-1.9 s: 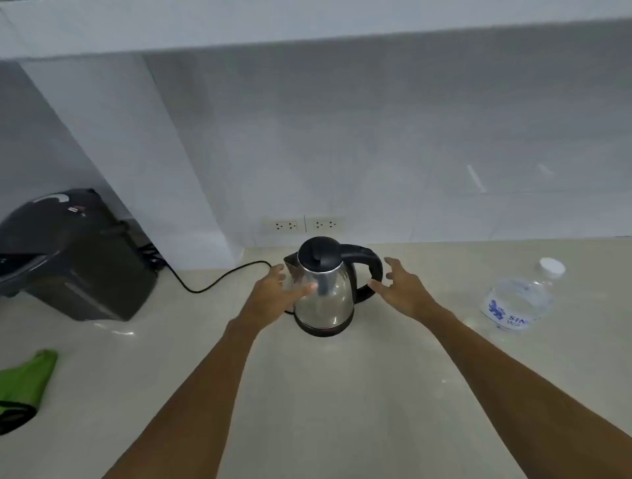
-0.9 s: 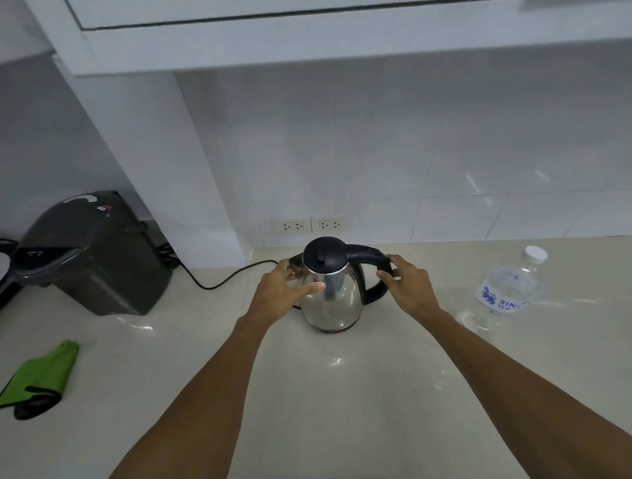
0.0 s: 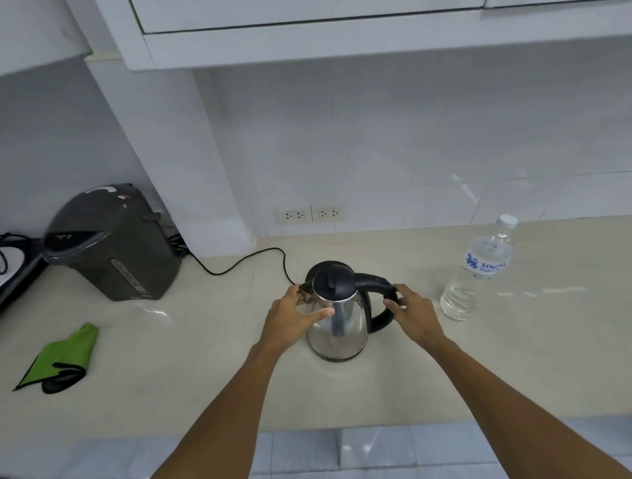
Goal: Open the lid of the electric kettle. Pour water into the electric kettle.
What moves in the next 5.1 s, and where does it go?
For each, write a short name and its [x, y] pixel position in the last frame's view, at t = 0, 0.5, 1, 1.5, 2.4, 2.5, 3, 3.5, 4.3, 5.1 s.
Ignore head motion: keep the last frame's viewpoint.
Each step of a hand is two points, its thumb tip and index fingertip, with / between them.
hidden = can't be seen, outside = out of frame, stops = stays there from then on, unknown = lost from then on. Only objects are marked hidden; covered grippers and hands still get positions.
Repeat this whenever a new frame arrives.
left hand: [334, 311]/[311, 292] [338, 312]/[303, 281] [340, 310]/[305, 269] [337, 306]/[308, 275] [337, 309]/[312, 280] [338, 308]/[311, 279] [337, 310]/[311, 280] [339, 311]/[310, 279] [401, 316]/[376, 275] [516, 284]/[467, 244]
right hand: [387, 300]/[388, 290] [398, 284]/[396, 274] [330, 278]/[346, 268] [334, 277]/[346, 278] [365, 257]/[362, 252] [367, 257]/[362, 252] [398, 264]/[388, 256] [404, 272]/[395, 270] [465, 307]/[461, 295] [500, 221]/[505, 211]

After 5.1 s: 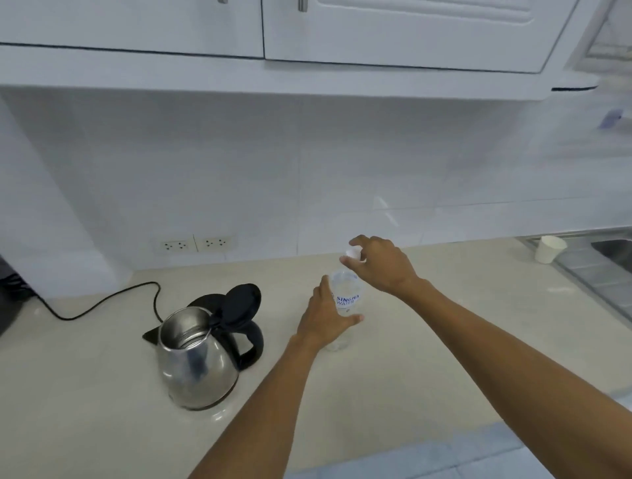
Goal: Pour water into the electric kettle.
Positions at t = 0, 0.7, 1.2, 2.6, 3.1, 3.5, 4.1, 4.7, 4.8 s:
clear plastic Singha water bottle: [344, 298] [348, 296] [287, 341] [79, 412] [76, 413] [76, 413] [68, 417] [74, 412] [76, 412]
white plastic bottle cap: [353, 253] [358, 245] hidden [239, 264] [237, 266] [241, 269] [243, 270] [234, 279] [231, 282]
left hand: [366, 316]/[330, 276] [369, 303]/[346, 280] [305, 357]/[287, 317] [103, 408]/[120, 356] [91, 417]/[111, 363] [89, 421]/[115, 366] [84, 421]/[113, 373] stops
right hand: [342, 256]/[352, 245] [347, 240]/[369, 248] [261, 265]/[304, 265] [229, 275]/[219, 278] [225, 278]/[217, 280] [230, 282]/[220, 282] [232, 283]/[223, 283] [226, 291]/[217, 291] [223, 293]/[214, 292]

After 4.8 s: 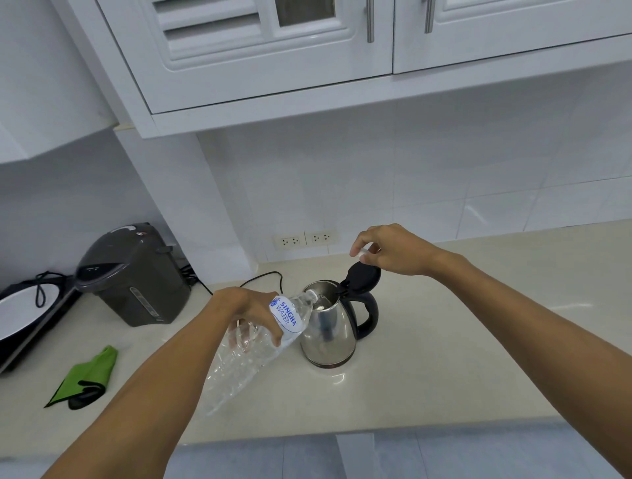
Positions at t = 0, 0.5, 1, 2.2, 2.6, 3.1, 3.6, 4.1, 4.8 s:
clear plastic Singha water bottle: [258, 348] [264, 354] [277, 343] [272, 349] [285, 346] [358, 345] [453, 293] [466, 277] [458, 279]
white plastic bottle cap: [366, 249] [343, 263] [309, 260] [298, 279] [304, 263] [361, 274] [467, 235] stops
left hand: [276, 347]/[280, 318] [287, 348]/[285, 311] [299, 339]/[285, 281] [294, 351]/[286, 287] [308, 345]/[294, 286] [380, 346]/[352, 287] [477, 296]/[443, 253] [481, 280]/[445, 250] [463, 287]/[433, 255]
right hand: [362, 256]/[354, 257] [348, 271]/[336, 263] [312, 266]/[308, 254] [307, 288]/[295, 279] [307, 253]/[325, 267] [344, 287]/[365, 278] [453, 244]/[466, 242] [463, 241]/[469, 237] [462, 247]/[472, 231]

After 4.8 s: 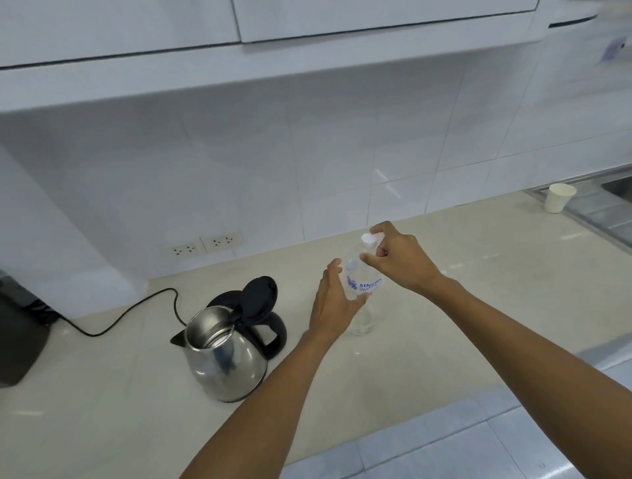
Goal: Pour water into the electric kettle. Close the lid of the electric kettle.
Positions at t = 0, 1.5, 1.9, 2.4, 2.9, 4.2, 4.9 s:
stainless steel electric kettle with black lid and handle: [226, 352] [220, 357] [222, 355] [222, 355] [227, 352] [209, 287] [219, 290]
left hand: [368, 293]/[337, 259] [198, 367]/[189, 330] [201, 365]/[189, 330] [202, 364]/[185, 328] [202, 364]/[189, 331] [182, 284]/[170, 261] [192, 284]/[184, 266]
right hand: [361, 254]/[371, 233] [190, 352]/[194, 322] [189, 353]/[202, 300] [189, 355]/[201, 305] [255, 342]/[265, 316] [243, 259]/[248, 254] [250, 264]/[254, 259]

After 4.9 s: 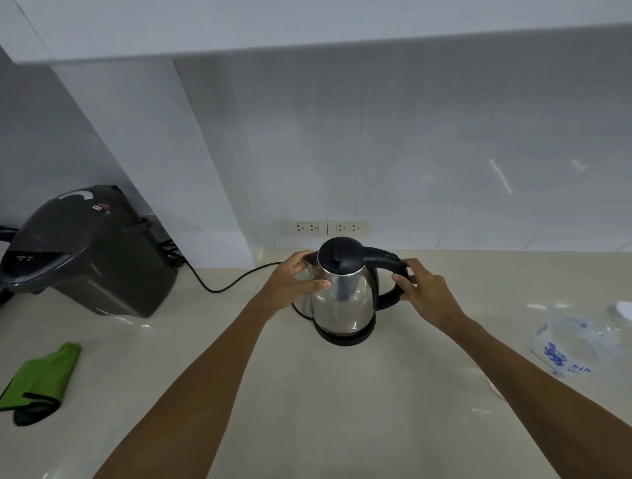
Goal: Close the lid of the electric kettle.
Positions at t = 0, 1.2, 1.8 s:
left hand: [329, 283]/[320, 257] [341, 289]/[326, 269] [343, 291]/[325, 271]
right hand: [395, 275]/[398, 268] [409, 260]/[403, 272] [406, 262]/[403, 275]

